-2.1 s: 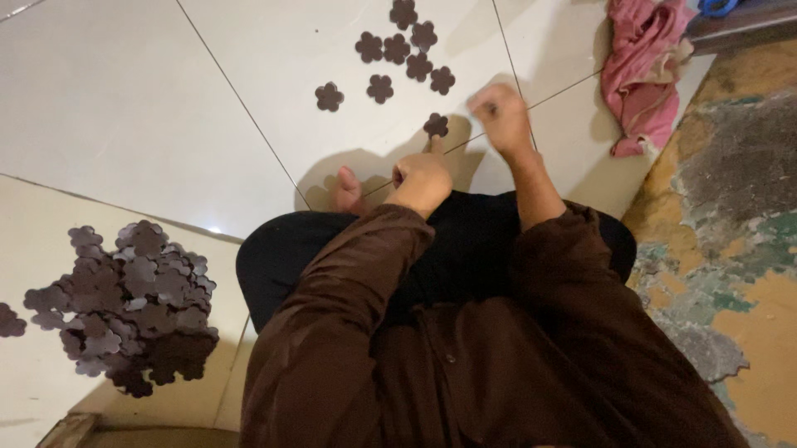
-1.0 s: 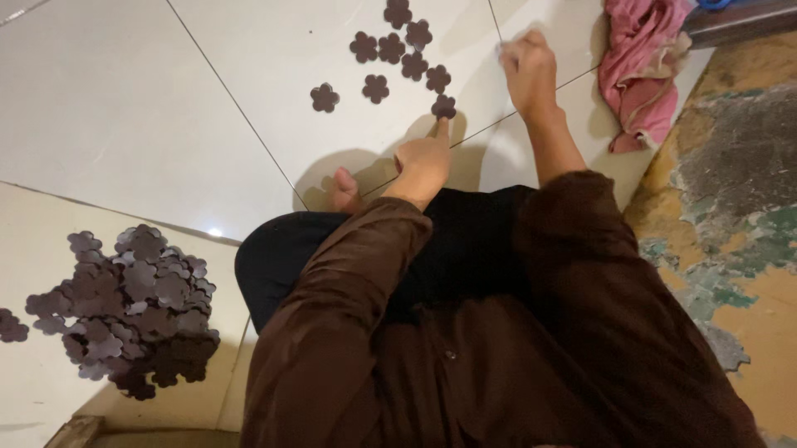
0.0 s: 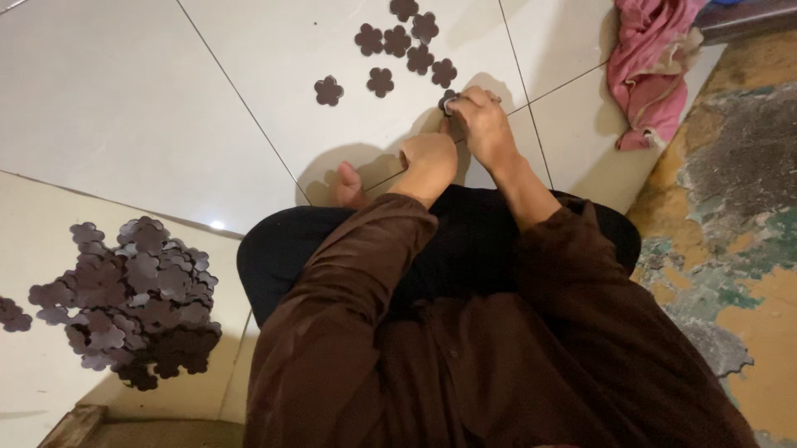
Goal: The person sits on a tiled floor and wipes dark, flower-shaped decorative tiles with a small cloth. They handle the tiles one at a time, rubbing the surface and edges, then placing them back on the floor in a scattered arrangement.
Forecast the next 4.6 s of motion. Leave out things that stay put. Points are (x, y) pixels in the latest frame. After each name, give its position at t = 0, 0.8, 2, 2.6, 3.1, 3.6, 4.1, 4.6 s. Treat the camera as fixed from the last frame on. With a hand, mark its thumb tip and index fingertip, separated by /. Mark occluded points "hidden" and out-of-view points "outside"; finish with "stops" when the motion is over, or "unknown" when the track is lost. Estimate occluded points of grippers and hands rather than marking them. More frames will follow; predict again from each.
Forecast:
small grey wiping cloth: (451, 105) (451, 105) (461, 99) (461, 102) (462, 102) (461, 104) (482, 84) (479, 92)
left hand: (439, 162)/(438, 147) (433, 158)/(436, 110) (428, 165)/(432, 108) (431, 165)/(433, 113) (430, 169)/(434, 114) (435, 166)/(435, 115) (435, 163)/(434, 110) (441, 152)/(449, 106)
right hand: (457, 111)/(449, 105) (458, 106)/(453, 102) (461, 107)/(461, 94) (457, 107)/(461, 98) (458, 106)/(460, 98) (458, 107)/(460, 98) (473, 94)/(473, 77) (470, 100)/(471, 90)

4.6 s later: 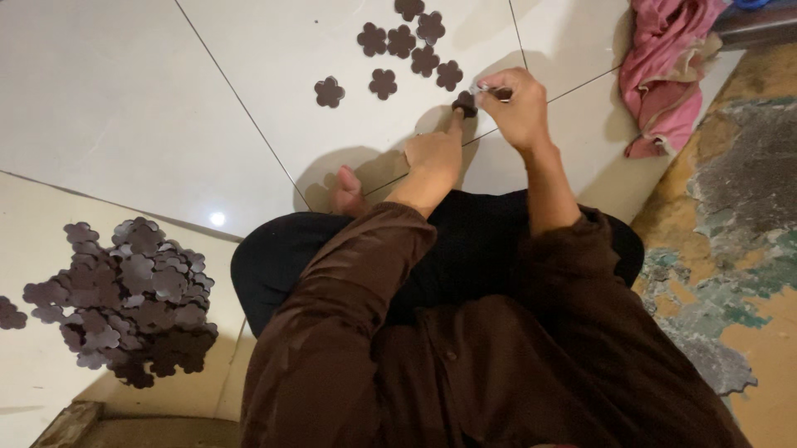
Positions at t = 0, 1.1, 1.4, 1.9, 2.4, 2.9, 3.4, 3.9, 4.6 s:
small grey wiping cloth: (486, 91) (458, 97) (463, 108) (466, 98) (520, 68) (529, 37) (457, 99) (458, 92) (455, 91)
left hand: (445, 151)/(455, 104) (447, 161)/(447, 131) (445, 163)/(449, 121) (447, 154)/(450, 111) (444, 158)/(451, 112) (444, 160)/(447, 111) (444, 148)/(447, 119) (447, 149)/(447, 136) (445, 157)/(446, 148)
right hand: (476, 100)/(477, 89) (462, 96)/(462, 93) (466, 107)/(465, 101) (472, 102)/(474, 103) (522, 66)/(519, 58) (527, 32)/(528, 26) (463, 93)/(465, 79) (454, 90)/(461, 85) (444, 89)/(452, 87)

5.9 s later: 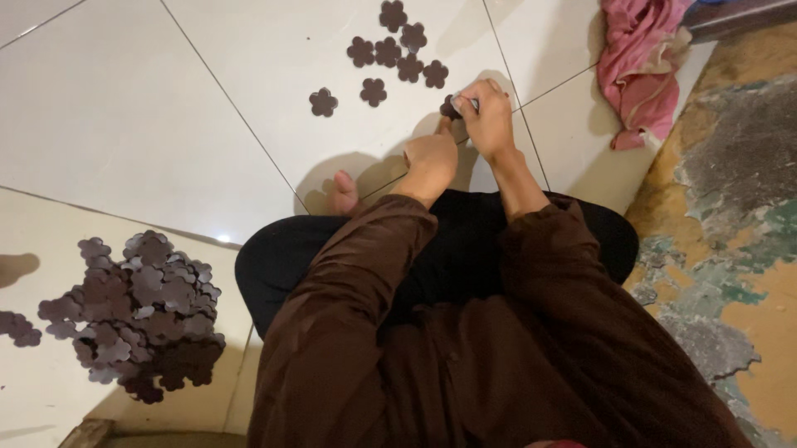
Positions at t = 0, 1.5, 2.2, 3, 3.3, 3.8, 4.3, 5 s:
dark flower-shaped tile: (452, 107) (450, 106) (453, 115) (442, 125) (441, 129) (443, 130) (445, 103) (443, 110)
small grey wiping cloth: (462, 102) (462, 102) (506, 23) (454, 124) (454, 132) (456, 117) (481, 90) (453, 114)
left hand: (443, 155)/(443, 115) (441, 151)/(441, 108) (444, 110)/(448, 106) (434, 116)/(425, 110) (439, 114)/(426, 104) (439, 117)/(429, 107) (431, 134)/(435, 126) (424, 147)/(438, 113)
right hand: (457, 98)/(462, 99) (458, 102)/(464, 99) (503, 16)/(501, 12) (442, 117)/(440, 112) (448, 123)/(448, 121) (451, 112)/(452, 110) (475, 87)/(475, 74) (449, 114)/(450, 110)

